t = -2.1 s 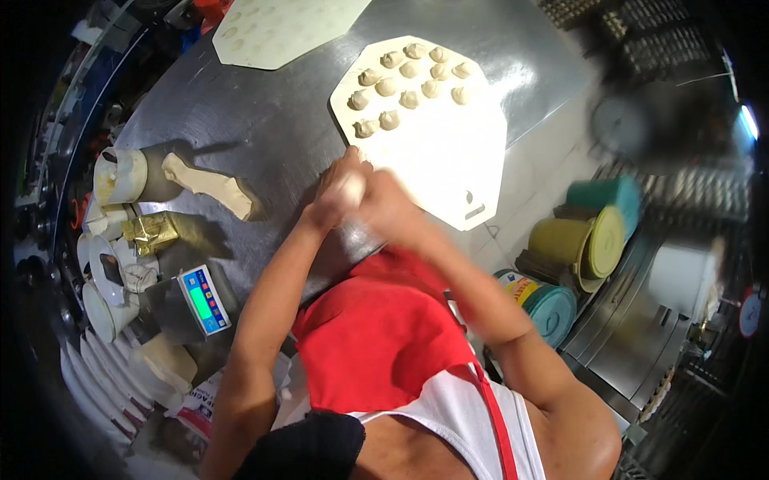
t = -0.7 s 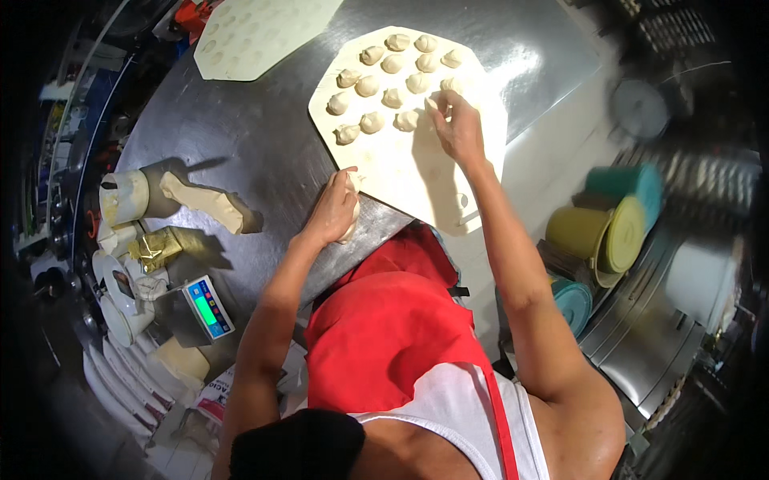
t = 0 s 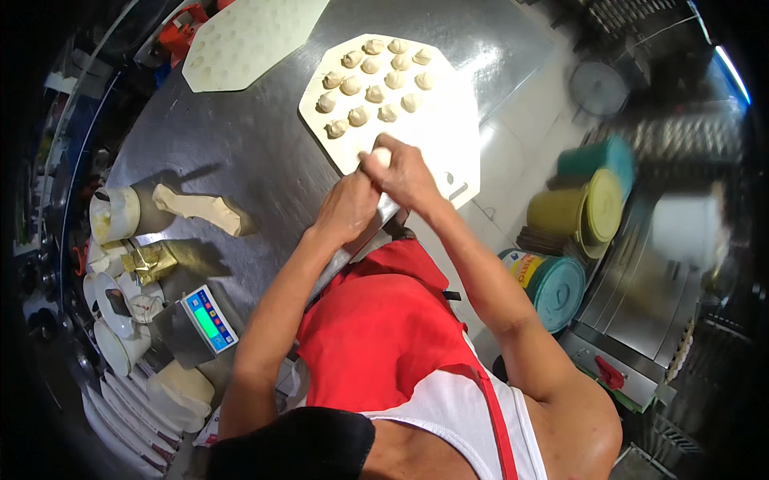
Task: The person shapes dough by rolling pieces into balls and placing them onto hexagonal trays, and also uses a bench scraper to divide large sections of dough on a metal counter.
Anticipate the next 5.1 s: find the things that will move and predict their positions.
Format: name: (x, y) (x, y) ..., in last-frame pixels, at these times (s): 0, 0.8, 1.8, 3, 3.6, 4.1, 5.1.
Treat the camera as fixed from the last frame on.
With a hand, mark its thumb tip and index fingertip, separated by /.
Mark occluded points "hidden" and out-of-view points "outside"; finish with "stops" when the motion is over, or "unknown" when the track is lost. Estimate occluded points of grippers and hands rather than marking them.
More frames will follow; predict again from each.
short dough log: (354, 185) (372, 162) (377, 193) (390, 183) (378, 184) (368, 185) (321, 207)
dough ball: (381, 156) (441, 75) stops
dough ball: hidden hidden hidden hidden (416, 169) (442, 127) (449, 134)
left hand: (376, 181)/(372, 181) (374, 158)/(360, 132) (376, 179)/(373, 163) (391, 177)/(382, 159) (400, 186)/(395, 182) (379, 192)/(373, 180) (331, 216)/(332, 212)
right hand: (367, 157)/(378, 156) (399, 116)/(397, 108) (429, 109)/(435, 100) (448, 98)/(452, 89) (386, 169)/(397, 170) (440, 134)/(437, 128) (298, 261)/(299, 242)

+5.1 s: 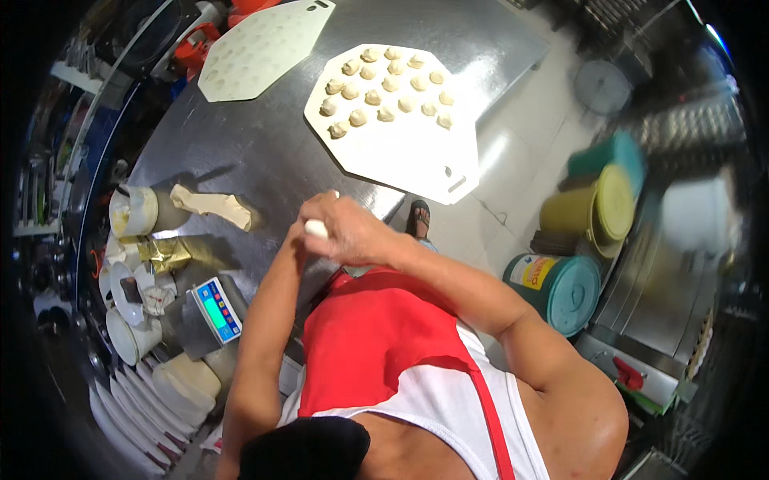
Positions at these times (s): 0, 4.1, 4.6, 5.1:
dough ball: (316, 228) (301, 124) stops
left hand: (342, 206)/(344, 204) (36, 287)/(35, 271) (37, 213)/(44, 188) unknown
right hand: (304, 235)/(308, 219) (185, 263)/(197, 271) (224, 297)/(228, 290) (207, 283)/(215, 285)

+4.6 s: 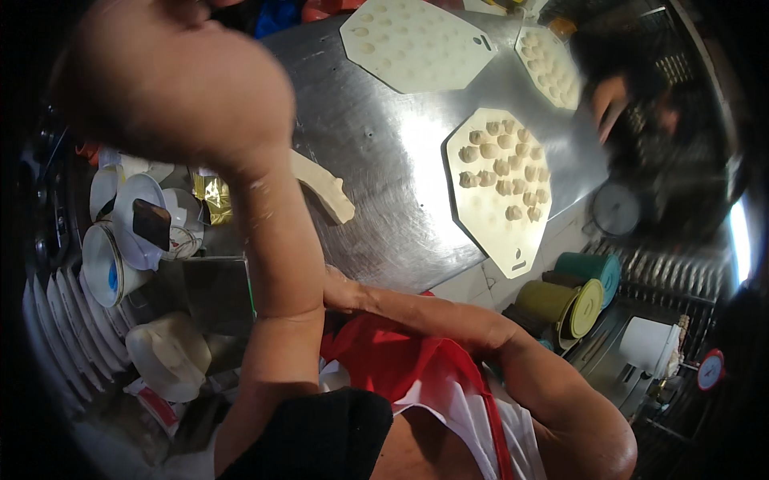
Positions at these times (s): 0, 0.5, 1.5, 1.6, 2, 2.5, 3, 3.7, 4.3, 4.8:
short dough log: hidden hidden (375, 115) (331, 130) hidden hidden hidden hidden hidden hidden
long dough strip: (315, 178) (315, 178) (315, 178) (315, 178) (315, 178) (322, 166) (402, 235) (403, 207) (420, 264) (452, 292)
right hand: (299, 295)/(293, 282) (289, 275)/(284, 273) (405, 211)/(392, 228) (444, 209)/(424, 215) (479, 208)/(466, 197) (419, 216)/(416, 208) (423, 232)/(418, 214) (417, 164)/(427, 139) (459, 236)/(456, 221) (488, 262)/(484, 257)

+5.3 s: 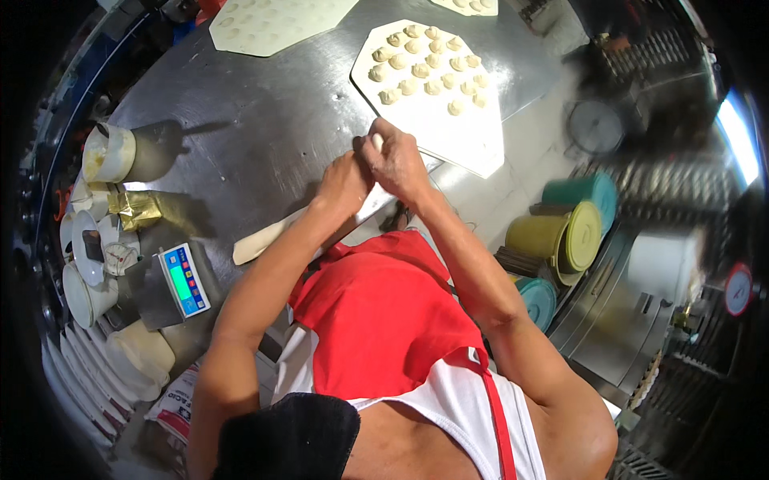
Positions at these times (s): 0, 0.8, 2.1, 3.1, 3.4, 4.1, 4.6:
long dough strip: (300, 218) (323, 194) (360, 165) (354, 179) (361, 176) (419, 145) hidden
dough ball: (377, 142) (404, 118) stops
dough ball: hidden (342, 167) (426, 106) stops
left hand: (371, 167)/(362, 161) (346, 175)/(332, 158) (370, 165)/(355, 133) (374, 159)/(365, 165) (370, 166)/(365, 172) (374, 171)/(372, 160) (411, 160)/(403, 146)
right hand: (363, 140)/(369, 145) (338, 173)/(337, 159) (385, 142)/(384, 135) (431, 133)/(436, 130) (441, 81)/(443, 77) (392, 141)/(395, 137) (411, 147)/(417, 143)

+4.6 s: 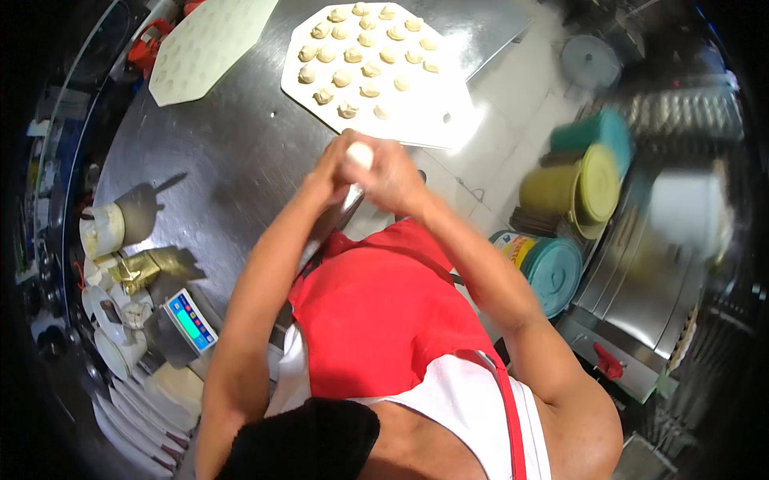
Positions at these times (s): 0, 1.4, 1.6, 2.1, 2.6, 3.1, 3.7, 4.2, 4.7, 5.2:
white octagonal tray: (377, 74) (377, 74) (377, 74) (377, 74) (384, 77) (436, 95) (485, 53) (475, 36) (488, 20) (488, 20)
long dough strip: hidden (308, 203) (322, 185) (320, 194) (319, 201) (316, 205) (309, 206) (316, 198) (318, 179) (303, 182)
dough ball: (359, 155) (520, 48) stops
dough ball: hidden (378, 138) (431, 112) (486, 70) (528, 41) stops
dough ball: hidden hidden hidden hidden hidden hidden hidden hidden (337, 134) (306, 91)
left hand: (367, 155)/(358, 142) (374, 146)/(365, 139) (361, 135)/(355, 142) (329, 154)/(320, 147) (355, 152)/(330, 135) (354, 156)/(323, 138) (334, 171)/(308, 150) (335, 182)/(333, 174) (341, 154)/(310, 122) (333, 120)/(328, 124)
right hand: (340, 152)/(351, 144) (355, 131)/(363, 129) (431, 97)/(431, 90) (412, 80)/(415, 74) (463, 128)/(470, 123) (521, 129)/(522, 135) (551, 99)/(550, 102) (542, 81)/(542, 83) (339, 146)/(330, 131) (295, 104)/(318, 101)

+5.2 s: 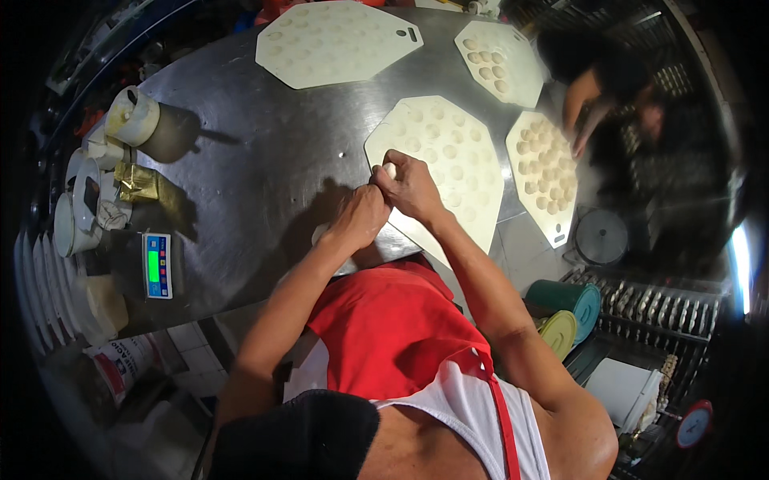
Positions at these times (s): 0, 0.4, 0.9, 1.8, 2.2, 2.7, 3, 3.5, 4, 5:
long dough strip: (330, 230) (347, 221) (353, 210) (356, 187) (359, 187) (363, 188) (374, 180) (387, 180) (398, 179) (402, 180)
dough ball: (388, 170) (420, 131) (413, 116) stops
dough ball: hidden hidden (364, 173) (439, 118) stops
dough ball: hidden hidden hidden hidden (388, 160) (432, 132) stops
dough ball: hidden hidden hidden hidden hidden hidden (385, 163) (407, 161) (454, 140) (454, 140)
left hand: (385, 198)/(377, 196) (368, 177)/(361, 170) (364, 173)/(355, 156) (368, 165)/(362, 145) (380, 178)/(371, 179) (385, 156)/(374, 143) (385, 162)/(382, 150) (412, 176)/(408, 166) (412, 166)/(405, 153) (407, 170)/(405, 156)
right hand: (371, 172)/(386, 179) (419, 133)/(419, 130) (356, 178)/(359, 170) (429, 114)/(439, 112) (383, 158)/(392, 159) (434, 133)/(433, 131) (389, 158)/(391, 157) (400, 152)/(401, 153) (418, 155)/(424, 151) (460, 120)/(460, 121)

